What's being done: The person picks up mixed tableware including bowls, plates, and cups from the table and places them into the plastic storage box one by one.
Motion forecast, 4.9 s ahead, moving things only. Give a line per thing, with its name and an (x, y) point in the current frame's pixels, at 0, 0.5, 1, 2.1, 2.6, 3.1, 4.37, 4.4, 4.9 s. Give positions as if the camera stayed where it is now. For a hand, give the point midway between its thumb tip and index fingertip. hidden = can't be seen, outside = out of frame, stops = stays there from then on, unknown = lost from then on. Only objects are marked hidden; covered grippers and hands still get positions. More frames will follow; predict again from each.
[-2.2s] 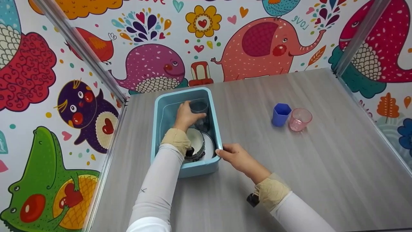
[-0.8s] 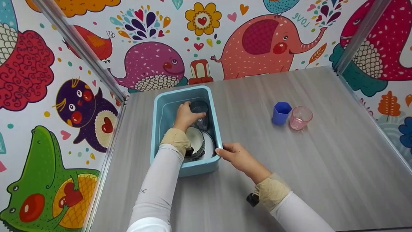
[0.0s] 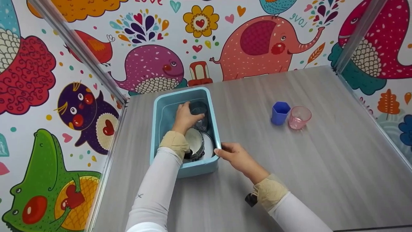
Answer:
left hand: (196, 111) (201, 110) (206, 108) (218, 116) (228, 125) (231, 130) (243, 129) stops
right hand: (213, 151) (217, 151) (243, 141) (282, 130) (294, 129) (301, 126) (304, 116) stops

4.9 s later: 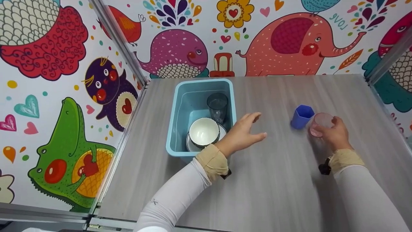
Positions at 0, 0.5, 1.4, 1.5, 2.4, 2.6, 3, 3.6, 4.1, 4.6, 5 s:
pink translucent cup: (321, 125) (318, 126) (313, 129) (311, 129) (298, 133) (297, 134) (294, 134) (288, 136) (288, 137) (287, 135) (283, 130)
left hand: (264, 127) (263, 127) (268, 126) (269, 126) (279, 130) (282, 131) (286, 134) (290, 140) (291, 140) (291, 139) (287, 133)

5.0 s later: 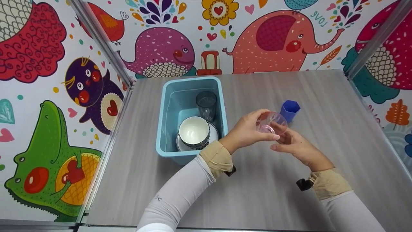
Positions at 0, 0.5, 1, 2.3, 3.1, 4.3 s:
pink translucent cup: (272, 125) (262, 119) (251, 116) (227, 111) (203, 93) (206, 95)
left hand: (276, 128) (265, 121) (256, 119) (230, 111) (204, 91) (204, 92)
right hand: (270, 137) (252, 139) (240, 139) (220, 140) stops

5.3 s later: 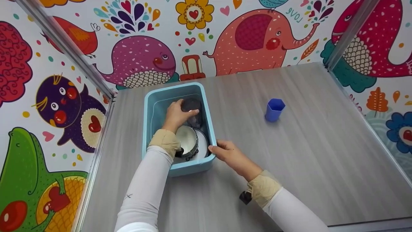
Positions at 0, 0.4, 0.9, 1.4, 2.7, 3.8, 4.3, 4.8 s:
left hand: (189, 107) (189, 108) (189, 108) (189, 108) (187, 103) (197, 101) (202, 106) (213, 113)
right hand: (207, 149) (207, 148) (207, 149) (207, 147) (207, 147) (227, 137) (240, 133) (253, 128)

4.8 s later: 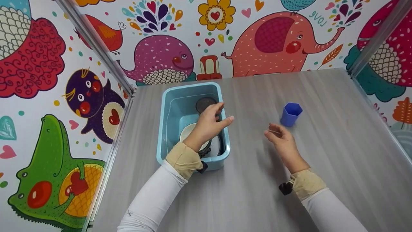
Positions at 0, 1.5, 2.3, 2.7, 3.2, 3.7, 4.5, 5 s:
blue hexagonal cup: (291, 115) (291, 115) (290, 113) (290, 114) (279, 120) (272, 124) (261, 133) (259, 137)
left hand: (228, 113) (244, 122) (247, 123) (249, 123) unknown
right hand: (267, 131) (299, 116) (294, 112) (293, 112) (282, 118) (274, 123) (262, 132) (261, 135)

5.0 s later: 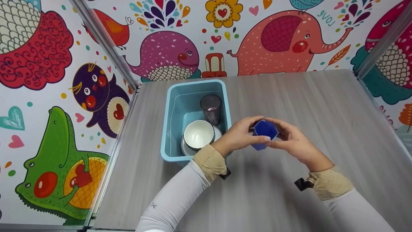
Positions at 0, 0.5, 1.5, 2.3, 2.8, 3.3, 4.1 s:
blue hexagonal cup: (264, 134) (263, 133) (252, 124) (231, 113) (220, 105) (213, 93) (211, 96)
left hand: (267, 131) (267, 131) (254, 120) (232, 108) (221, 99) (213, 86) (210, 91)
right hand: (265, 133) (265, 132) (246, 139) (225, 143) (224, 148) stops

